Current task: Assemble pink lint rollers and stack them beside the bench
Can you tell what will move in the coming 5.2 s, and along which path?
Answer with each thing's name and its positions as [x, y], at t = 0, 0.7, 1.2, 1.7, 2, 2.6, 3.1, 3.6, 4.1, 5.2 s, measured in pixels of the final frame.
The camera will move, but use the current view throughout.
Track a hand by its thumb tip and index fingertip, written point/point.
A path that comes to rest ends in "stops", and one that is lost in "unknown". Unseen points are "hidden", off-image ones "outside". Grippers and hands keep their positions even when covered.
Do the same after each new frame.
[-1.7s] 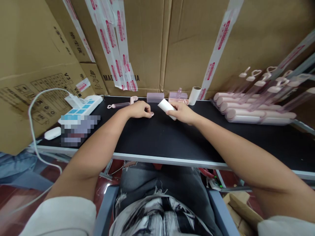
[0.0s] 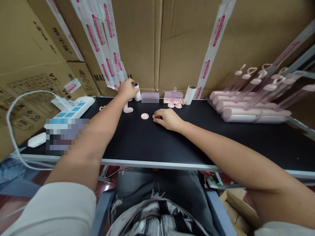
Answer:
round pink end cap: [145, 116] [145, 116] [145, 116] [145, 116] [145, 116] [145, 116] [145, 116] [145, 112] [145, 108] [146, 107]
round pink end cap: [155, 117] [152, 116] [154, 116] [154, 116] [154, 116] [154, 116] [154, 116] [153, 110] hidden [155, 105]
pink roller bracket: [127, 107] [121, 98] [153, 99] [155, 105] [153, 102] [135, 82] [154, 104] [151, 102] stops
translucent purple handle: hidden [113, 96] [160, 108] [165, 106] [164, 105] [248, 40] [159, 121] [152, 118] [151, 111] [141, 87]
pink heart-shaped hanging cap: [102, 108] hidden hidden hidden hidden hidden hidden hidden hidden [158, 93]
left hand: [138, 91]/[135, 84] [119, 107]/[118, 103] [153, 105]/[154, 104] [160, 106]/[162, 105] [151, 104]/[160, 101] [126, 80]/[130, 81] [149, 103]/[148, 103] [145, 114]/[146, 113] [145, 108]/[146, 108] [142, 73]/[146, 83]
right hand: [154, 120]/[154, 122] [153, 115]/[150, 110] [155, 113]/[152, 106] [161, 109]/[157, 105] [160, 105]/[157, 100] [215, 62]/[212, 61] [162, 125]/[160, 123] [154, 123]/[154, 119] [153, 115]/[156, 113] [154, 94]/[155, 100]

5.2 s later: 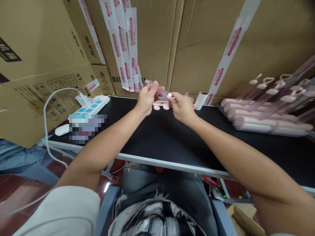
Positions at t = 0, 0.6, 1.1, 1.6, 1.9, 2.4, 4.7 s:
translucent purple handle: [157, 89] [151, 85] [150, 84] [157, 96] [158, 97] [158, 98] hidden
pink heart-shaped hanging cap: [170, 96] [161, 89] [172, 93] [168, 103] [167, 102] [167, 102] hidden
left hand: [158, 77]/[160, 86] [145, 74]/[152, 82] [147, 78]/[147, 83] [160, 100]/[157, 94] [162, 101]/[158, 95] [162, 103]/[159, 96] [201, 94]/[194, 72]
right hand: [167, 97]/[167, 102] [162, 92]/[161, 94] [171, 95]/[172, 96] [167, 104]/[169, 103] [167, 101]/[169, 105] [168, 104]/[169, 105] [213, 67]/[177, 73]

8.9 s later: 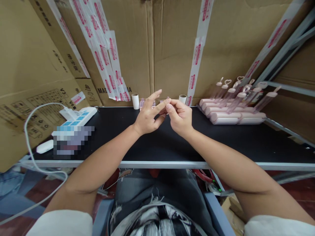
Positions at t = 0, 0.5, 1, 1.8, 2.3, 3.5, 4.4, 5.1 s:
left hand: [163, 116]/[169, 101] [166, 120]/[171, 108] [169, 125]/[168, 119] [168, 127]/[168, 120] [160, 122]/[154, 115] [158, 122]/[154, 115] [160, 122]/[159, 116] [158, 118]/[161, 112]
right hand: [167, 105]/[163, 105] [165, 108]/[165, 113] [167, 115]/[157, 116] [165, 114]/[155, 119] [162, 110]/[157, 110] [163, 111]/[165, 107] [163, 115]/[165, 109] [163, 120]/[161, 119]

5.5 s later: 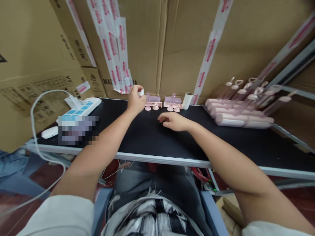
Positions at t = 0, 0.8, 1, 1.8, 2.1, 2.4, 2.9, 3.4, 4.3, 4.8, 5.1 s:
round pink end cap: [148, 108] [152, 112] [160, 122] [149, 113] stops
translucent purple handle: hidden [155, 103] [161, 113] [147, 105] [144, 98] [142, 97] [150, 97] [157, 97] stops
pink heart-shaped hanging cap: hidden hidden hidden hidden hidden hidden [164, 101] [164, 113] [167, 103] stops
left hand: [142, 96]/[142, 90] [153, 103]/[155, 96] [160, 109]/[162, 102] [148, 104]/[150, 97] [142, 96]/[140, 91] [140, 94]/[137, 89] [148, 93]/[145, 92] [156, 91]/[150, 93] [150, 91]/[146, 93] [152, 93]/[145, 93] [149, 91]/[143, 90]
right hand: [165, 124]/[158, 121] [161, 118]/[158, 116] [167, 113]/[163, 113] [155, 105]/[154, 104] [158, 104]/[156, 100] [155, 107]/[155, 106] [161, 102]/[169, 106] [164, 107]/[166, 109] [163, 105]/[165, 104] [163, 107]/[162, 104] [164, 105]/[163, 102]

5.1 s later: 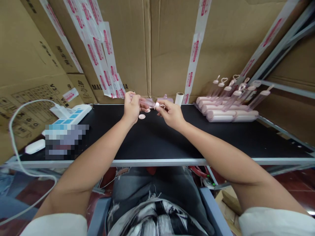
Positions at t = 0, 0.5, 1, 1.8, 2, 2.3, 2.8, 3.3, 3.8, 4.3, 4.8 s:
white lint paper roll: [132, 96] [132, 96] [132, 96] [132, 96] [132, 96] [132, 96] [131, 98] [163, 101] [159, 106] [155, 111] [154, 111]
round pink end cap: [142, 117] [142, 117] [142, 117] [142, 117] [142, 117] [142, 117] [142, 117] [142, 117] [142, 118] [146, 107] [145, 108]
translucent purple handle: [146, 102] [147, 103] [147, 103] [154, 123] stops
pink heart-shaped hanging cap: [159, 106] [161, 107] [160, 106] [165, 120] [165, 120] [166, 121] [167, 121] [168, 122] [168, 122] hidden hidden
left hand: [140, 95]/[135, 94] [142, 98]/[138, 97] [145, 92]/[138, 95] [138, 108]/[141, 107] [138, 109]/[141, 108] [138, 109]/[141, 108] [131, 94]/[131, 91] [148, 105]/[147, 106] [142, 120]/[137, 120] [145, 93]/[150, 104] [139, 87]/[152, 93]
right hand: [156, 108]/[155, 105] [156, 107]/[155, 106] [155, 104]/[156, 105] [163, 126]/[162, 124] [161, 126]/[157, 120] [158, 123]/[155, 117] [156, 113]/[154, 108] [159, 107]/[161, 99] [157, 112]/[157, 104] [155, 117]/[151, 107] [152, 117]/[149, 107]

